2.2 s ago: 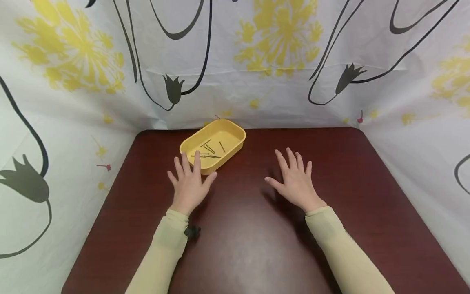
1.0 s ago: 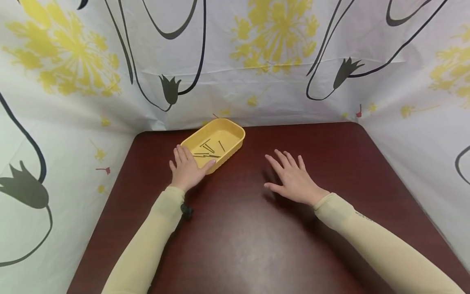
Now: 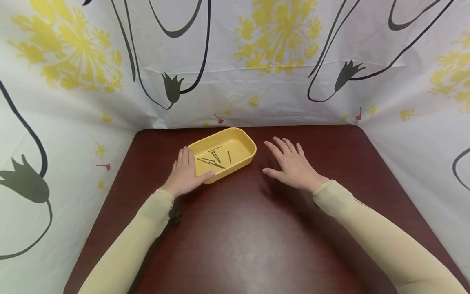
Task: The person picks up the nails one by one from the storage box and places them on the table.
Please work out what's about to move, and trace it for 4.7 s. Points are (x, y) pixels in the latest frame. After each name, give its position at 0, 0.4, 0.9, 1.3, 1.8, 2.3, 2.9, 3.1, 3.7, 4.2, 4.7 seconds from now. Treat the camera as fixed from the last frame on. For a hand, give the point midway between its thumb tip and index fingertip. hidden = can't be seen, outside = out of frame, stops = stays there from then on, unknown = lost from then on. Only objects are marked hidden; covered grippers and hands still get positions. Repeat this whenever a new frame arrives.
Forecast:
yellow plastic storage box: (222, 154) (228, 160) (235, 166) (239, 167) (241, 168) stops
thin metal nail: (229, 157) (229, 157) (229, 157) (229, 157) (229, 157) (229, 157) (229, 157) (229, 157) (251, 172) stops
left hand: (205, 160) (208, 164) (215, 169) (217, 169) (219, 168) stops
right hand: (269, 156) (265, 153) (255, 148) (249, 148) (244, 153) (248, 160) (258, 171) stops

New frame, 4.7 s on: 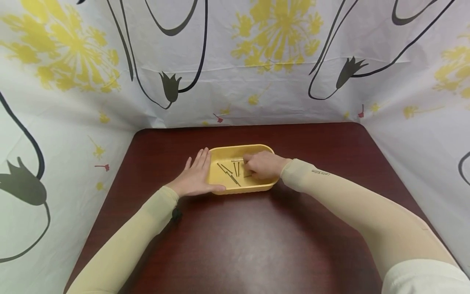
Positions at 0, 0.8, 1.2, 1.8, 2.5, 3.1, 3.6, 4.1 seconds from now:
thin metal nail: (249, 176) (253, 166) (261, 159) (284, 152) (307, 155) (318, 166) (320, 170) (321, 172)
right hand: (257, 174) (263, 164) (273, 160) (298, 155) (322, 160) (329, 170) stops

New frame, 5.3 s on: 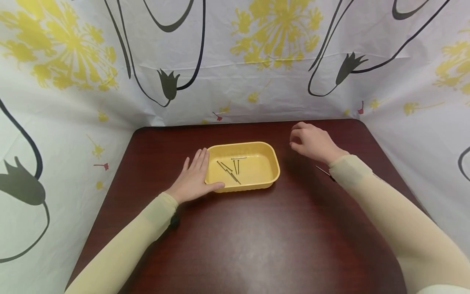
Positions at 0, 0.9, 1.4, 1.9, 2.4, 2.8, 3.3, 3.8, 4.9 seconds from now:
right hand: (296, 144) (255, 148) (237, 157) (238, 166) (236, 170) (236, 170) (239, 171) (243, 167) (261, 157)

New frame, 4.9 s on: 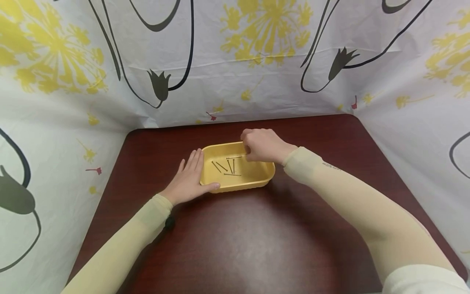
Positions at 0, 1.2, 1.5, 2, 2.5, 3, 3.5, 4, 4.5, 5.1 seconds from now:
right hand: (254, 155) (305, 159) (314, 164) (316, 168) (317, 168) (314, 156) (297, 141) (272, 134) (255, 134) (239, 142)

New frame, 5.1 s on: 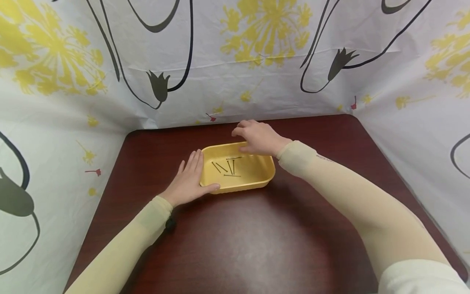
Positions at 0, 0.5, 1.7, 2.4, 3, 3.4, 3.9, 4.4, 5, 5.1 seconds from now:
thin metal nail: (232, 176) (232, 176) hidden hidden hidden hidden hidden (242, 154) (259, 148) (264, 148)
right hand: (240, 144) (231, 156) (229, 169) (232, 172) (232, 169) (233, 166) (239, 160) (248, 155) (266, 149) (271, 150)

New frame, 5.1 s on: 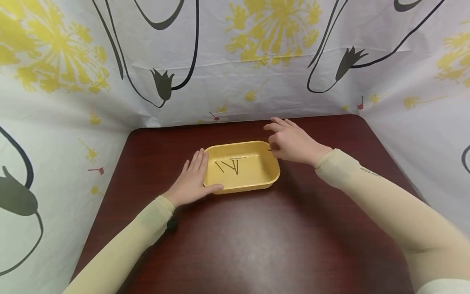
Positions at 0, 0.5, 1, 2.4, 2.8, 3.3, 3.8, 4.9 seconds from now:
yellow plastic storage box: (242, 167) (242, 167) (242, 167) (242, 167) (246, 170) (249, 170) stops
left hand: (218, 169) (220, 170) (218, 170) (216, 171) (219, 171) (222, 172) (225, 169) (239, 154)
right hand: (278, 152) (309, 158) (323, 170) (296, 157) (283, 165) stops

